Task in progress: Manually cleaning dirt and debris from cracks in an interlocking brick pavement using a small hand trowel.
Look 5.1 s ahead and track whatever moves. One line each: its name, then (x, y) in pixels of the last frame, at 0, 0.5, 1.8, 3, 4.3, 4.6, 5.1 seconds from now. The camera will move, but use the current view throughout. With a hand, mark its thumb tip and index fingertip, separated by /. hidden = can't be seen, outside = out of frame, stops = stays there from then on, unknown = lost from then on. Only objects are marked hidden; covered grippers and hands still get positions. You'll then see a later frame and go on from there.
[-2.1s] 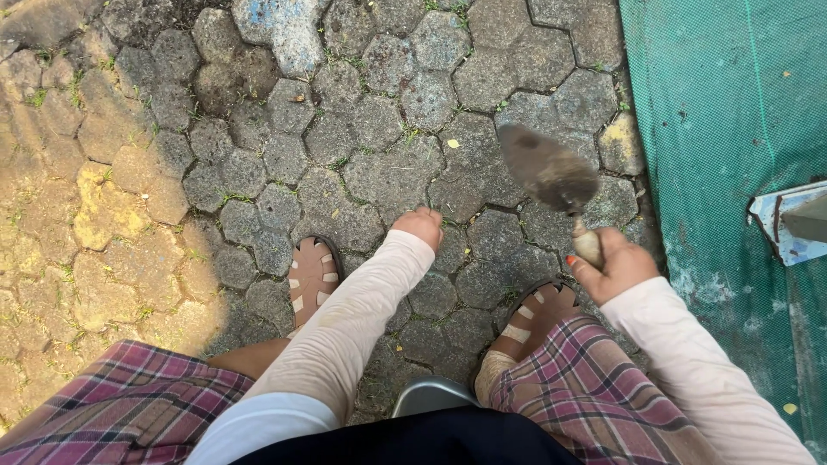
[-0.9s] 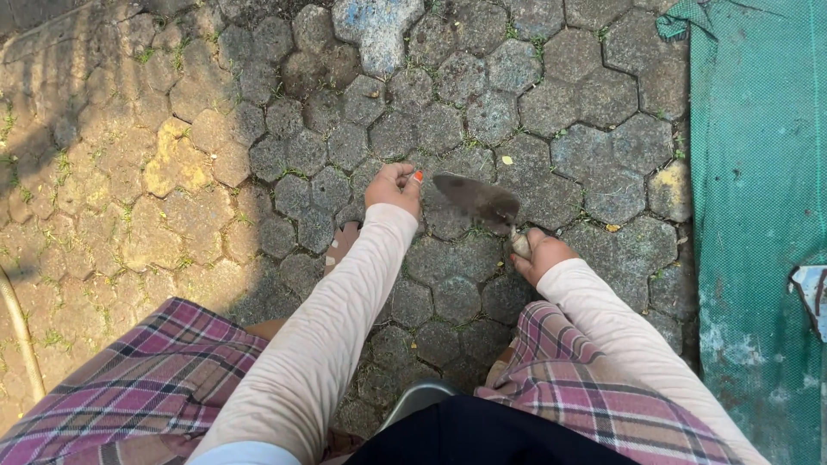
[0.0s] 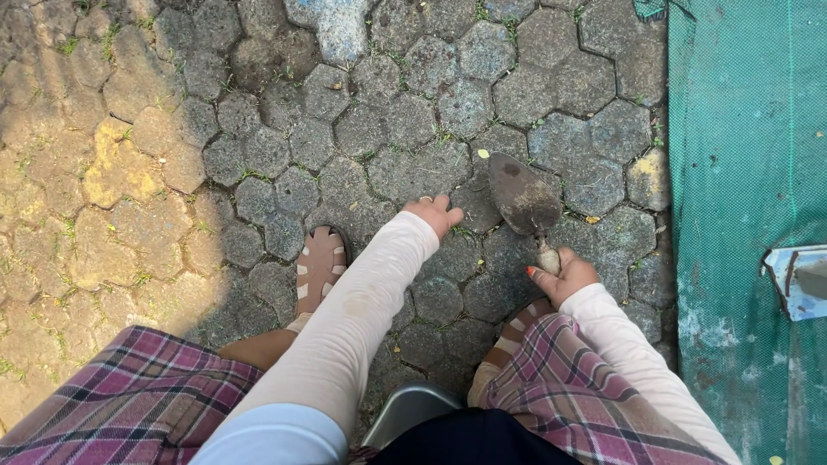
small metal hand trowel: (529, 207) (473, 209) (487, 220) (437, 182) (395, 236) (403, 227) (395, 280)
left hand: (424, 237)/(455, 218) (440, 239)/(434, 233) (390, 236)/(384, 228) (160, 150)/(161, 117) (177, 86)/(187, 55) (194, 89)/(199, 52) (196, 87)/(200, 51)
right hand: (532, 273)/(550, 266) (498, 265)/(518, 251) (516, 279)/(525, 262) (481, 237)/(474, 202) (418, 274)/(431, 246) (422, 266)/(434, 242) (407, 289)/(413, 263)

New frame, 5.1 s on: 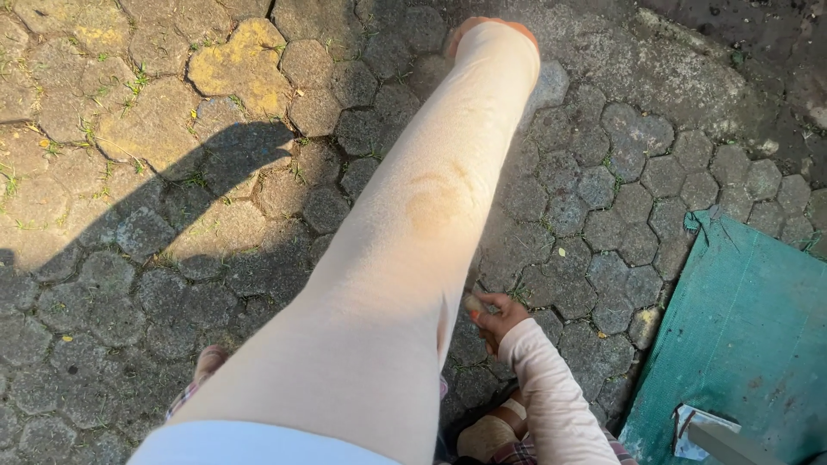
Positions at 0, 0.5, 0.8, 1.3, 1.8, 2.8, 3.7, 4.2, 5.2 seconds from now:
small metal hand trowel: (470, 294) (546, 205) (528, 234) (447, 241) (485, 176) (485, 213) (608, 192) (580, 194) (598, 219)
left hand: (495, 83)/(504, 59) (462, 96)/(471, 77) (443, 130)/(458, 124) (341, 174)/(344, 161) (317, 184)/(319, 171) (333, 183)/(339, 170) (325, 202)/(328, 190) (342, 208)/(343, 193) (412, 195)/(430, 187)
right hand: (486, 307)/(490, 288) (556, 268)/(570, 232) (550, 280)/(567, 259) (507, 235)/(509, 223) (521, 211)/(529, 206) (525, 237)/(537, 227) (584, 242)/(601, 240) (564, 242)/(584, 238) (575, 274)/(575, 281)

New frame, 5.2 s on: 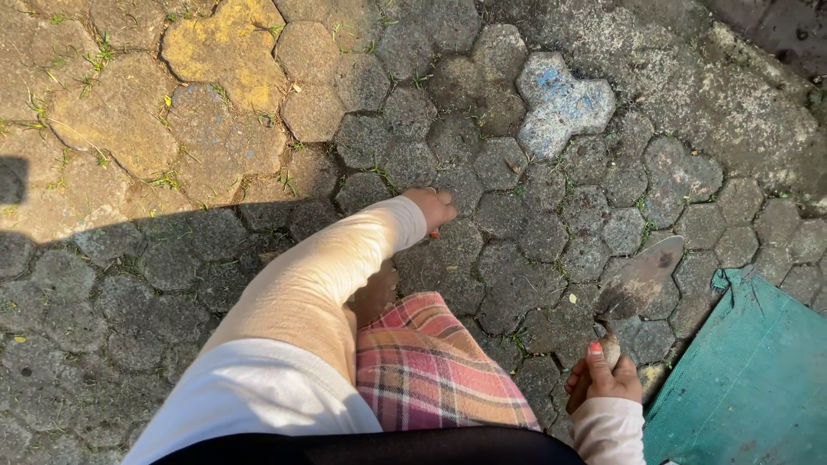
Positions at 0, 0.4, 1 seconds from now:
small metal hand trowel: (631, 289) (622, 291) (544, 253)
left hand: (425, 226)/(446, 217) (426, 224)/(442, 221) (388, 181)/(404, 167)
right hand: (594, 346)/(592, 352) (587, 348)/(587, 354) (521, 318)/(529, 312)

